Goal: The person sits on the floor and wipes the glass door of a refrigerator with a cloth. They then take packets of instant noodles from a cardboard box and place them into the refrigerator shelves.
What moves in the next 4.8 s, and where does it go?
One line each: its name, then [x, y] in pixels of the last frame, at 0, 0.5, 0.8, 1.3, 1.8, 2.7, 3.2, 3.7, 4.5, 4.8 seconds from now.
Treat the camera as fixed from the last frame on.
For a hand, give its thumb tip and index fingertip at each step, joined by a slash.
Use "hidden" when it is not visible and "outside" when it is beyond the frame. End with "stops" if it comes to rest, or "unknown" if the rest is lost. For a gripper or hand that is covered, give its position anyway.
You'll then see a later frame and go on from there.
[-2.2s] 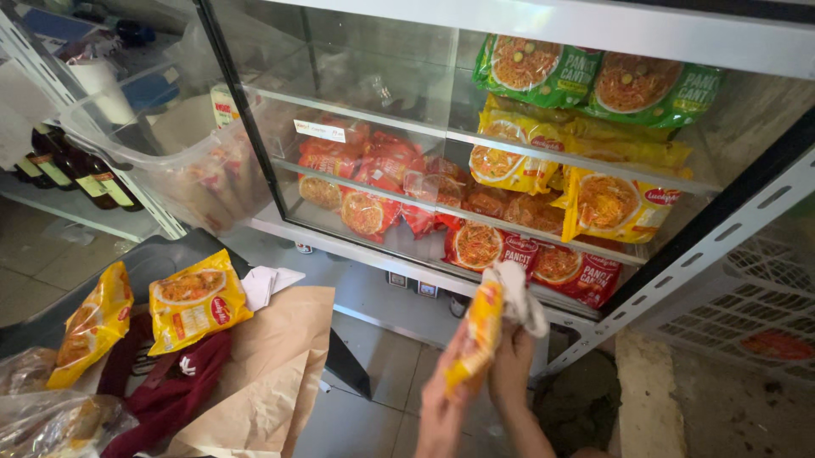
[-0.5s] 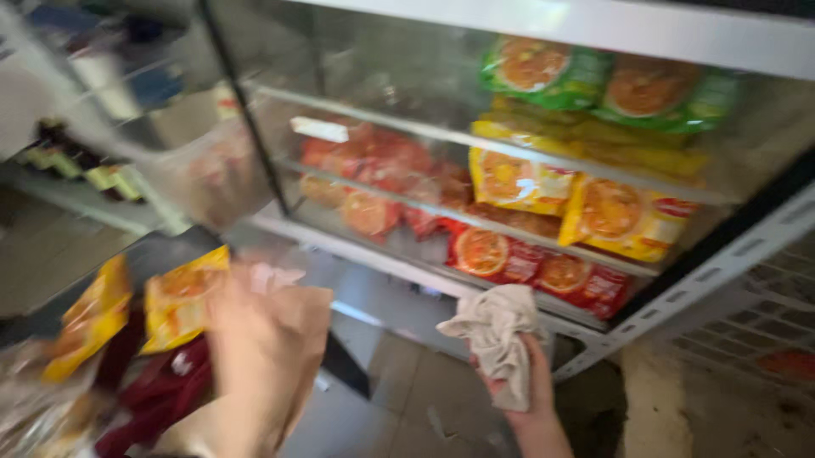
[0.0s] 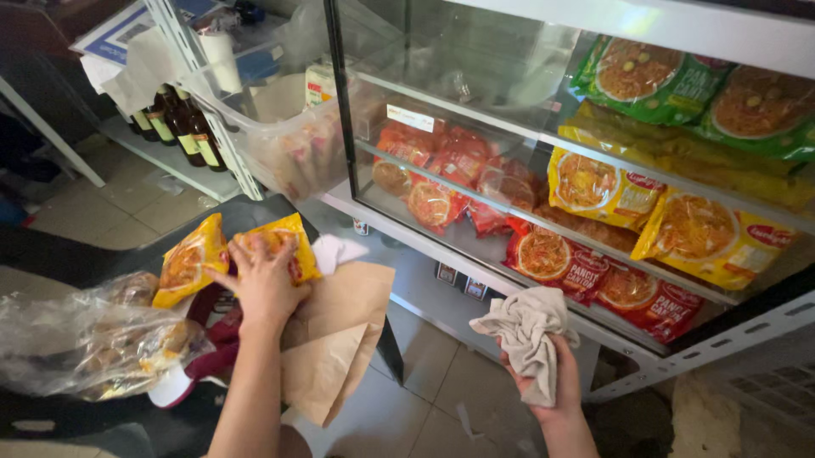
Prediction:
white cloth: [530, 333] [495, 335] [542, 328] [552, 345] [571, 344] [574, 333] [616, 269] [675, 258] [542, 282] [522, 283]
yellow noodle packet: [276, 251] [487, 279] [523, 350] [508, 238] [558, 178] [529, 140] [497, 154] stops
yellow noodle packet: [191, 261] [191, 261] [191, 261] [191, 261] [191, 261] [191, 261] [191, 261] [191, 261] [205, 246] [206, 217]
yellow noodle packet: [711, 239] [711, 239] [711, 239] [711, 239] [711, 239] [711, 239] [704, 232] [732, 207] [705, 231] [705, 231]
left hand: [303, 289]/[288, 236] [459, 326]/[457, 287] [480, 344]/[498, 327] [455, 235]/[453, 213] [562, 217]/[585, 187] [511, 134]/[513, 119] [580, 274]/[565, 214] [253, 308]/[199, 284] [212, 261]/[193, 243] [215, 250]/[197, 223]
right hand: [550, 330]/[522, 314] [493, 356]/[497, 334] [566, 338]/[540, 327] [582, 332]/[549, 314] [610, 329]/[575, 308] [613, 326]/[577, 308] [638, 262]/[621, 251] [724, 229]/[716, 207] [578, 260]/[565, 241] [558, 270]/[550, 241]

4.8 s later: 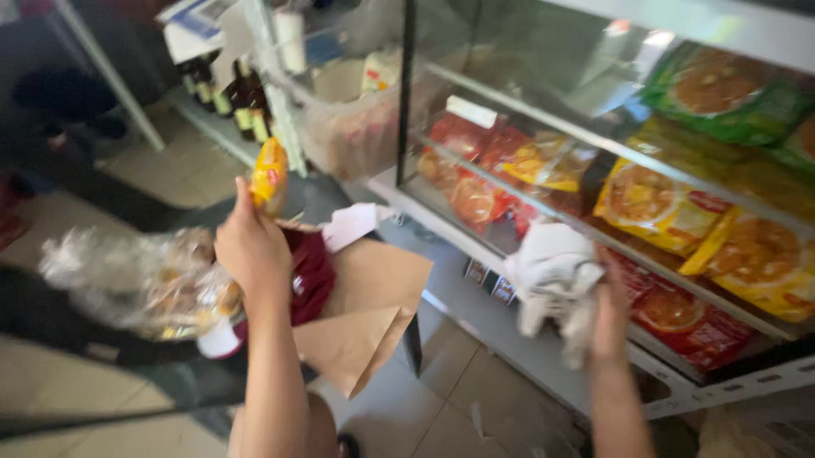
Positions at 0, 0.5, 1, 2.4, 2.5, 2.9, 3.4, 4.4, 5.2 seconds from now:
white cloth: [558, 282] [543, 262] [626, 317] [677, 369] [669, 365] [687, 333] [563, 278] [598, 351] [561, 327]
yellow noodle packet: [269, 177] [542, 333] [679, 237] [594, 116] stops
red noodle packet: [626, 260] [626, 260] [626, 260] [626, 260] [626, 260] [630, 264] [548, 288] [552, 326] [536, 316]
left hand: [265, 212]/[252, 184] [476, 313]/[494, 285] [583, 267]/[582, 222] [582, 260]/[589, 237] [570, 265]/[571, 242] [601, 258]/[595, 251] [508, 297]/[515, 293] [498, 280]/[506, 285] [500, 289]/[505, 288]
right hand: [597, 273]/[591, 244] [560, 283]/[549, 271] [631, 302]/[636, 277] [645, 341]/[654, 329] [637, 346]/[652, 324] [656, 324]/[680, 305] [553, 292]/[561, 272] [604, 329]/[597, 317] [554, 331]/[577, 303]

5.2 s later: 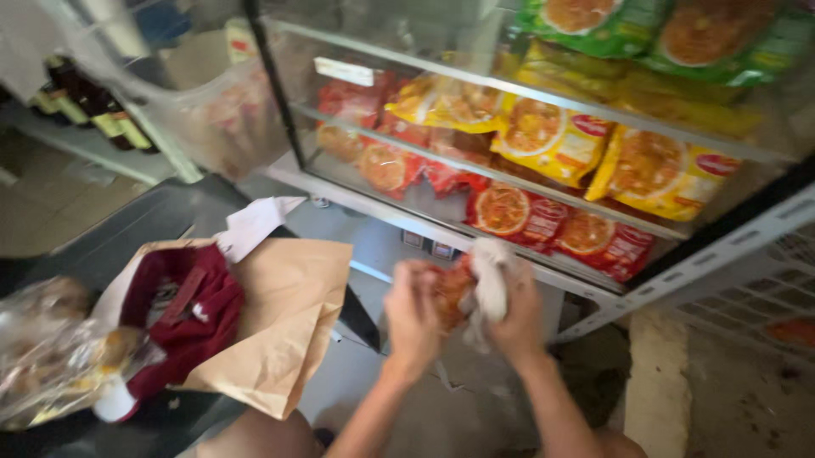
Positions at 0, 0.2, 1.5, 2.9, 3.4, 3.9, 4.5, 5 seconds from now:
white cloth: [489, 288] [514, 302] [550, 284] [504, 322] [602, 288] [550, 265] [465, 383] [504, 325]
red noodle packet: [451, 293] [270, 273] [239, 256] stops
red noodle packet: [516, 214] [516, 214] [515, 296] [215, 301] [224, 325] stops
red noodle packet: [601, 243] [601, 243] [601, 243] [601, 243] [575, 232] [511, 272] [450, 310] [193, 292]
left hand: [416, 271]/[424, 267] [220, 298]/[208, 289] [491, 322]/[483, 325] [257, 294]/[210, 260] [558, 234]/[544, 216] [506, 300]/[501, 298] [412, 298]/[411, 281] [247, 318]/[217, 278]
right hand: [483, 293]/[500, 260] [507, 294]/[518, 262] [544, 267]/[542, 254] [532, 284]/[502, 287] [647, 271]/[643, 272] [554, 271]/[569, 255] [470, 311]/[447, 308] [515, 271]/[491, 271]

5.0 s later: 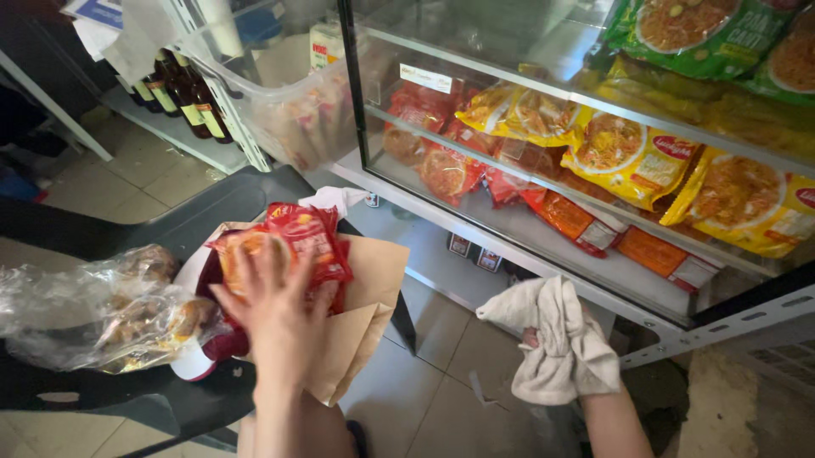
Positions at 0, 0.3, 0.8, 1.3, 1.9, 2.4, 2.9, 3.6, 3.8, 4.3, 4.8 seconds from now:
white cloth: [553, 338] [553, 335] [626, 304] [619, 276] [552, 297] [503, 407] [529, 336] [668, 298] [686, 282] [628, 253] [523, 228]
red noodle packet: [278, 252] [272, 233] [289, 229] stops
red and orange noodle packet: [576, 220] [576, 220] [576, 220] [593, 252] [501, 327] [488, 324] [263, 287] [253, 287] stops
red and orange noodle packet: [665, 260] [665, 260] [665, 260] [665, 260] [665, 260] [665, 260] [665, 260] [665, 260] [652, 239] [569, 291] [580, 317]
left hand: [314, 286]/[295, 244] [312, 263]/[295, 214] [565, 244]/[550, 201] [581, 272]/[570, 250] [484, 313]/[481, 301] [434, 286]/[442, 266] [327, 290]/[305, 244] [629, 240]/[632, 211] [650, 240]/[637, 220] [548, 288]/[551, 276] [528, 264]/[538, 236]
right hand: [571, 284]/[544, 281] [580, 292]/[558, 280] [658, 303]/[653, 288] [600, 292]/[612, 278] [546, 298]/[530, 293] [499, 325]/[479, 318] [551, 294]/[526, 288] [688, 295]/[700, 277] [699, 291]/[741, 277] [596, 290]/[617, 261] [585, 285]/[549, 264]

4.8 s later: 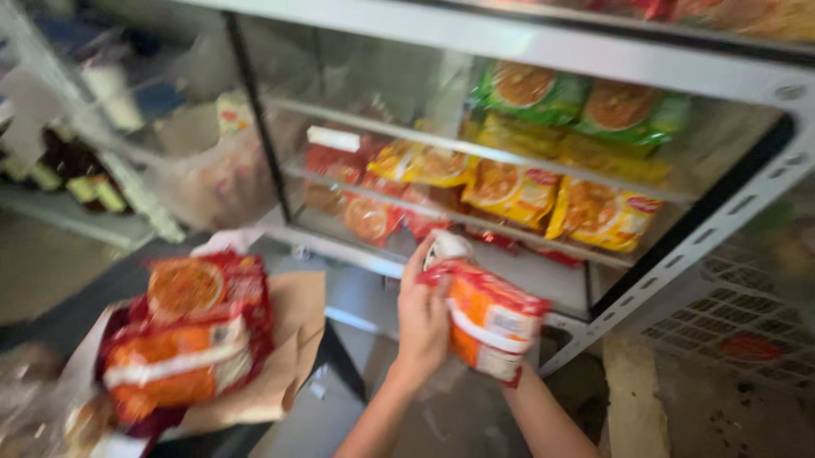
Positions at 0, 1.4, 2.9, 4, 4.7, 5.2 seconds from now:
white cloth: [447, 248] [542, 289] [489, 321] [448, 363] [562, 291] [573, 283]
red and orange noodle packet: [490, 321] [64, 350] stops
red noodle packet: [492, 238] [492, 238] [449, 337] [124, 365] [133, 362] [133, 362]
left hand: [444, 281]/[449, 254] [499, 273]/[491, 230] [417, 316]/[426, 316] [176, 346]/[104, 330] [518, 248]/[516, 226] [540, 268]/[526, 251]
right hand: [505, 292]/[474, 277] [580, 270]/[564, 260] [481, 283]/[478, 273] [457, 319]/[439, 315] [582, 285]/[581, 278] [561, 282]/[580, 272]

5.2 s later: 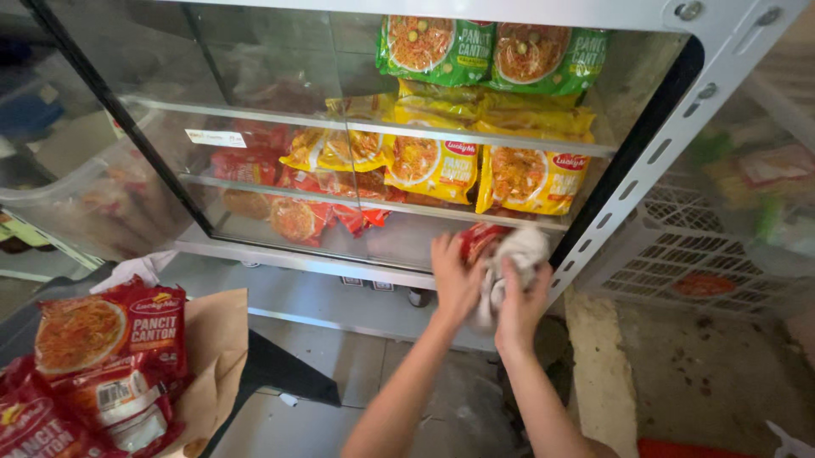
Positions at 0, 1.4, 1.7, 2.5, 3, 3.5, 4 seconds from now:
white cloth: [514, 265] [375, 390] [392, 369] [395, 355] [490, 283] [504, 263] [508, 260]
red noodle packet: [481, 244] [151, 347] outside outside outside stops
left hand: [485, 252]/[469, 237] [99, 393]/[107, 366] [76, 457]/outside outside [410, 304]/[425, 273] [494, 206]/[493, 187] [431, 274]/[415, 257]
right hand: [502, 266]/[521, 252] [377, 353]/[358, 361] [391, 329]/[369, 335] [403, 317]/[391, 305] [519, 273]/[512, 259] [511, 259]/[538, 239] [499, 273]/[533, 248]

